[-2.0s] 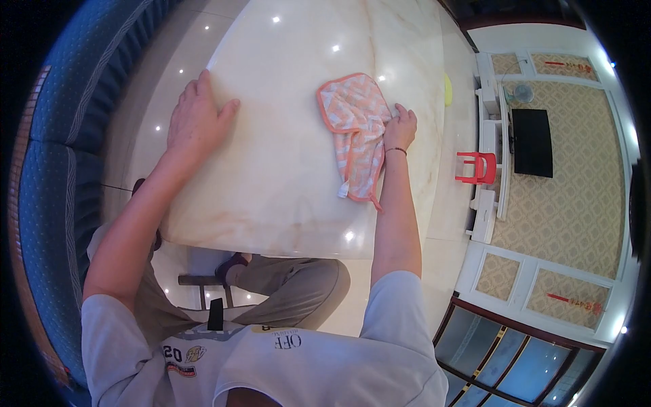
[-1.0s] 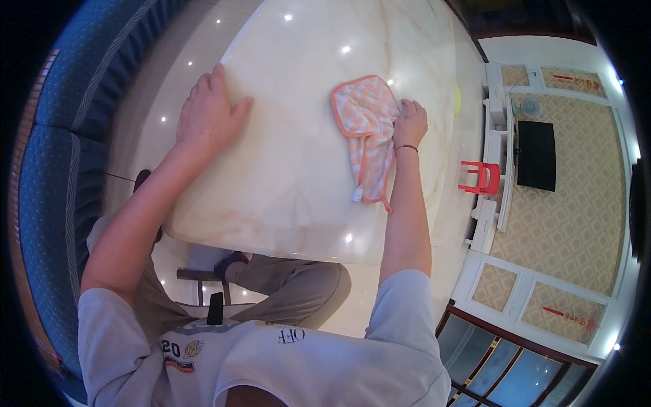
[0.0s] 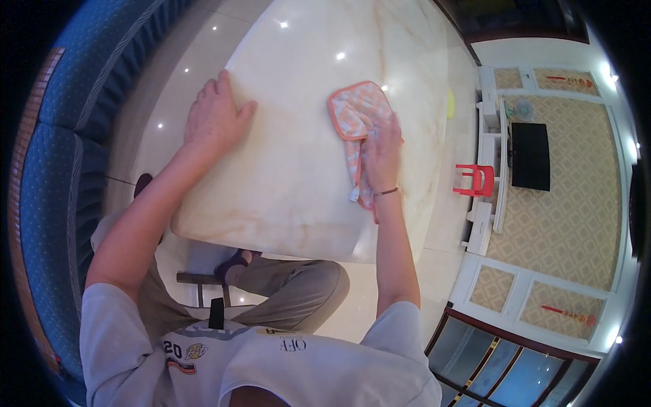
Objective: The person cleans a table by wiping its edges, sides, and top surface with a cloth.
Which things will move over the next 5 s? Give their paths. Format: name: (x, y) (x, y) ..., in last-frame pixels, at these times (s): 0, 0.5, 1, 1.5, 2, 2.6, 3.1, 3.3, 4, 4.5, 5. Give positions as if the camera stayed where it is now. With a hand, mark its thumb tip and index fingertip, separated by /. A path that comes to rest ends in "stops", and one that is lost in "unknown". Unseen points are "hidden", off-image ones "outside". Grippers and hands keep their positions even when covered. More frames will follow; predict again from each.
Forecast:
pink and white patterned cloth: (364, 135) (394, 106) (397, 161) (402, 142) (409, 127) (375, 141) (406, 125) (397, 153) (386, 111) (389, 142) (338, 114)
right hand: (377, 134)/(383, 116) (386, 94)/(388, 91) (391, 160)/(393, 148) (396, 134)/(399, 129) (402, 118)/(407, 115) (359, 144)/(366, 128) (404, 109)/(410, 106) (396, 140)/(406, 134) (380, 98)/(385, 93) (385, 127)/(392, 129) (320, 111)/(331, 93)

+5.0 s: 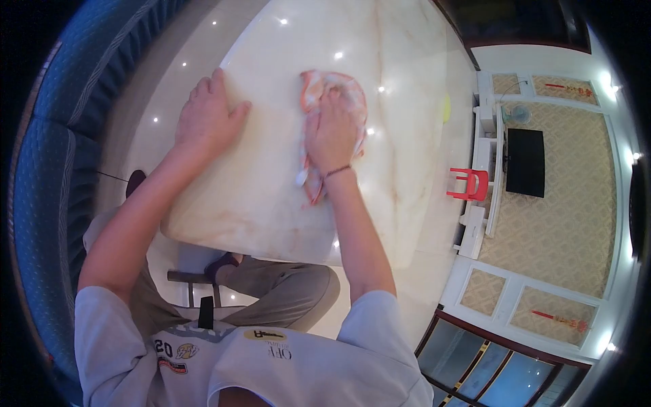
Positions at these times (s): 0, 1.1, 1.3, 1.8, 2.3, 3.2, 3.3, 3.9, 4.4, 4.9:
pink and white patterned cloth: (333, 117) (315, 109) (355, 90) (391, 144) (384, 129) (382, 157) (388, 139) (393, 159) (374, 132) (384, 136)
right hand: (314, 114)/(326, 95) (294, 106)/(311, 86) (339, 74)/(352, 62) (384, 126)/(395, 122) (375, 111)/(387, 104) (371, 141)/(383, 130) (379, 122)/(390, 114) (386, 143)/(399, 138) (363, 117)/(375, 106) (376, 123)/(389, 118)

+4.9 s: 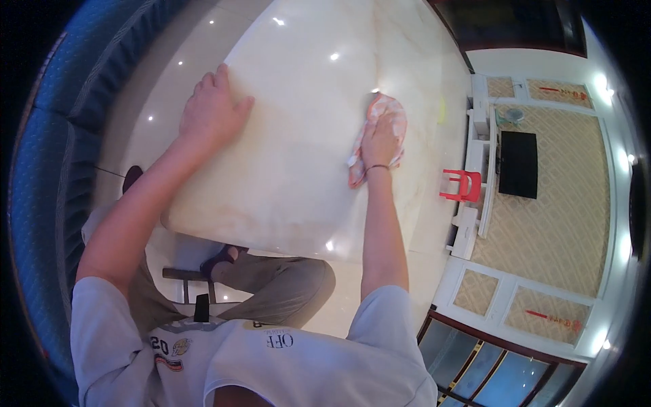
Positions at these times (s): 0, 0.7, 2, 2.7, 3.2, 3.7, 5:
pink and white patterned cloth: (379, 134) (380, 121) (381, 115) (333, 151) (310, 62) (392, 119) (379, 73)
left hand: (245, 99)/(219, 67) (244, 99)/(219, 66) (244, 99)/(217, 66) (248, 94)/(218, 67) (247, 88)/(219, 67) (249, 89)/(217, 67) (237, 83)/(214, 66)
right hand: (372, 122)/(384, 117) (370, 106)/(379, 99) (371, 101)/(384, 95) (311, 145)/(331, 127) (287, 47)/(305, 33) (389, 101)/(399, 99) (370, 56)/(382, 48)

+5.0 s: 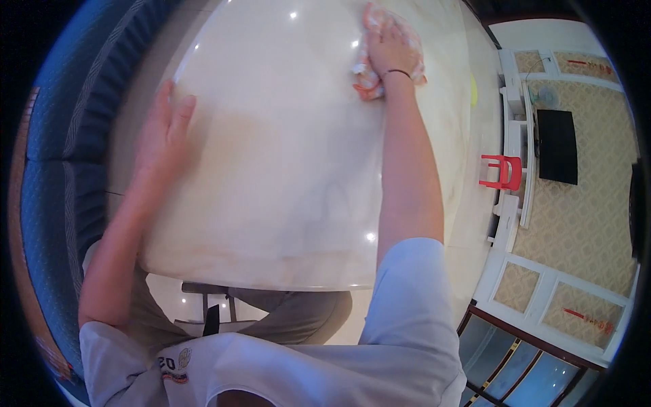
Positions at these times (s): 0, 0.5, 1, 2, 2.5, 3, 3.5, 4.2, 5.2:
pink and white patterned cloth: (390, 50) (455, 147) (440, 194) (412, 121) (379, 187) (417, 123) (346, 187) (411, 106) (331, 48)
left hand: (189, 100)/(169, 84) (181, 100)/(163, 85) (199, 98)/(169, 82) (201, 102)/(170, 85) (202, 101)/(171, 84) (200, 104)/(170, 87) (203, 100)/(173, 83) (202, 107)/(171, 89) (197, 102)/(169, 87)
right hand: (372, 30)/(387, 19) (456, 128)/(468, 125) (430, 184)/(443, 177) (395, 106)/(412, 100) (355, 192)/(378, 164) (403, 102)/(419, 102) (313, 195)/(338, 163) (399, 83)/(415, 83) (302, 38)/(324, 23)

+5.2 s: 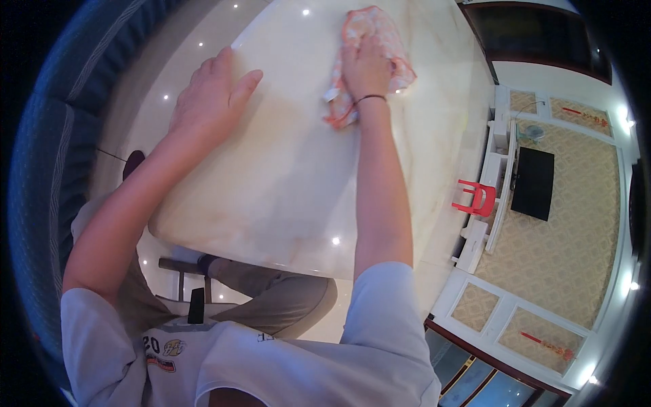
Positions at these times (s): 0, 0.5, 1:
pink and white patterned cloth: (368, 61) (435, 151) (400, 180)
right hand: (348, 46)/(367, 37) (435, 133)/(441, 135) (388, 171)/(406, 160)

